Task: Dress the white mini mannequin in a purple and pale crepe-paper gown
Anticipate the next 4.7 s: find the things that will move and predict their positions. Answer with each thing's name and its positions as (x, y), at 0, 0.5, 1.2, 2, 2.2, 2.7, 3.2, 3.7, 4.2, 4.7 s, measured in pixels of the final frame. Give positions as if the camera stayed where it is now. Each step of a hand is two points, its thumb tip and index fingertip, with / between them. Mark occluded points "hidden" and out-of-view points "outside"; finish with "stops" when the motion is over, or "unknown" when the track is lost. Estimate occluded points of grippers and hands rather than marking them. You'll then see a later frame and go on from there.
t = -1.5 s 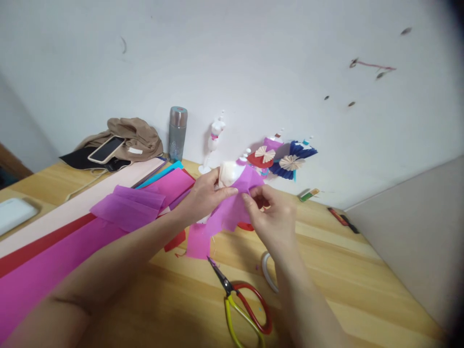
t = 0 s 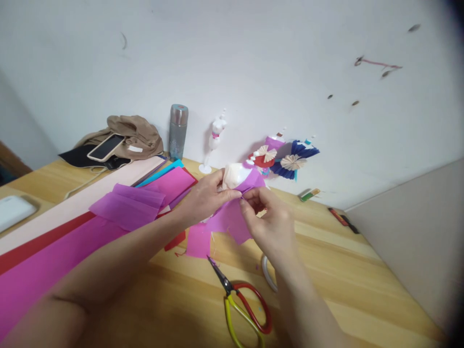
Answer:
right hand: (243, 200)/(243, 203) (247, 202)/(240, 199) (261, 185)/(259, 182) (247, 182)/(250, 183) (252, 184)/(247, 193) (260, 185)/(246, 178) (263, 184)/(267, 182) (250, 194)/(252, 201) (247, 202)/(251, 209) (245, 205)/(242, 202)

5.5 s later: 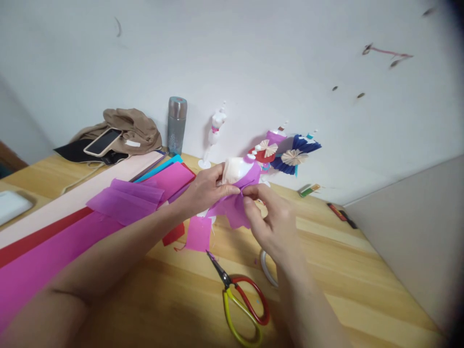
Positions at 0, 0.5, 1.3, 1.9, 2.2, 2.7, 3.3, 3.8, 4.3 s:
right hand: (247, 198)/(240, 199) (249, 197)/(238, 197) (262, 183)/(260, 186) (248, 190)/(249, 202) (249, 194)/(252, 208) (242, 196)/(243, 205) (230, 206)/(235, 209) (239, 201)/(243, 207) (247, 189)/(252, 195)

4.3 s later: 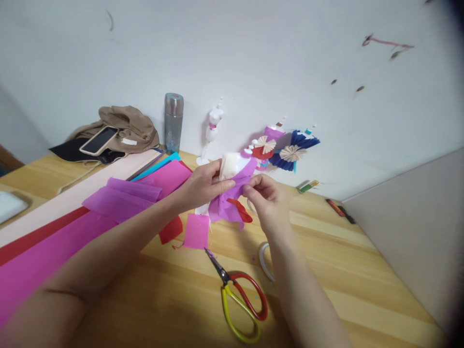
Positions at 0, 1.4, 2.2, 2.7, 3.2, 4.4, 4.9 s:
left hand: (235, 183)/(235, 177) (235, 184)/(235, 179) (235, 183)/(235, 178) (234, 185)/(237, 171) (235, 183)/(241, 167) (240, 159)/(249, 161) (235, 177)/(245, 147)
right hand: (244, 186)/(249, 192) (238, 186)/(241, 197) (237, 183)/(238, 187) (234, 186)/(235, 188) stops

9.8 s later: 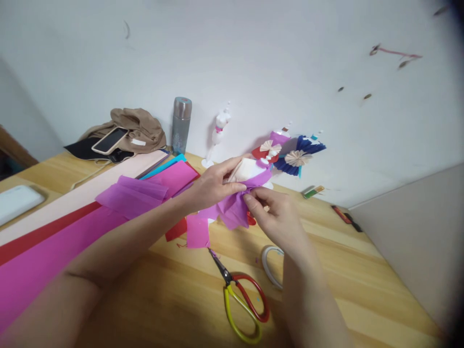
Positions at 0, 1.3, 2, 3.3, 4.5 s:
left hand: (246, 188)/(257, 157) (241, 186)/(256, 159) (245, 185)/(257, 157) (244, 183)/(252, 158) (245, 179)/(247, 152)
right hand: (245, 195)/(253, 214) (251, 182)/(254, 183) (243, 183)/(248, 187) (247, 190)/(254, 202) (241, 181)/(247, 182)

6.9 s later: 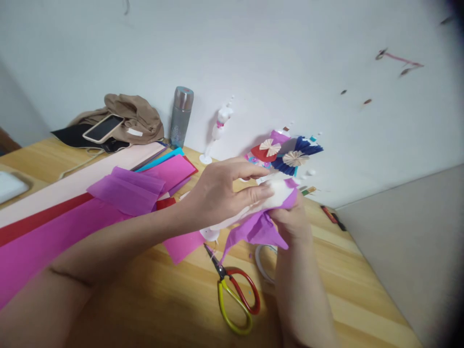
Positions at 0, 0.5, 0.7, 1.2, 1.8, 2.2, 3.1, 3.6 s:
white mini mannequin: (268, 198) (259, 197) (260, 196) (260, 195) (261, 195) (261, 195) (263, 191) (264, 190)
purple crepe paper piece: (260, 228) (250, 226) (251, 225) (250, 229) (250, 229) (249, 228) (253, 222) (256, 221)
pale crepe paper piece: (252, 208) (243, 207) (243, 208) (250, 192) (249, 193) (249, 192) (239, 203) (243, 209)
left hand: (271, 188)/(275, 182) (262, 189)/(268, 185) (264, 189)/(270, 184) (270, 201)/(270, 189) (260, 198)/(270, 188) (261, 199)/(271, 185) (234, 200)/(229, 202) (246, 203)/(237, 207)
right hand: (261, 209)/(263, 198) (252, 210)/(254, 205) (250, 210)/(255, 207) (252, 212)/(257, 212) (252, 213)/(257, 214) (252, 210)/(257, 213) (258, 202)/(262, 204) (255, 201)/(261, 202)

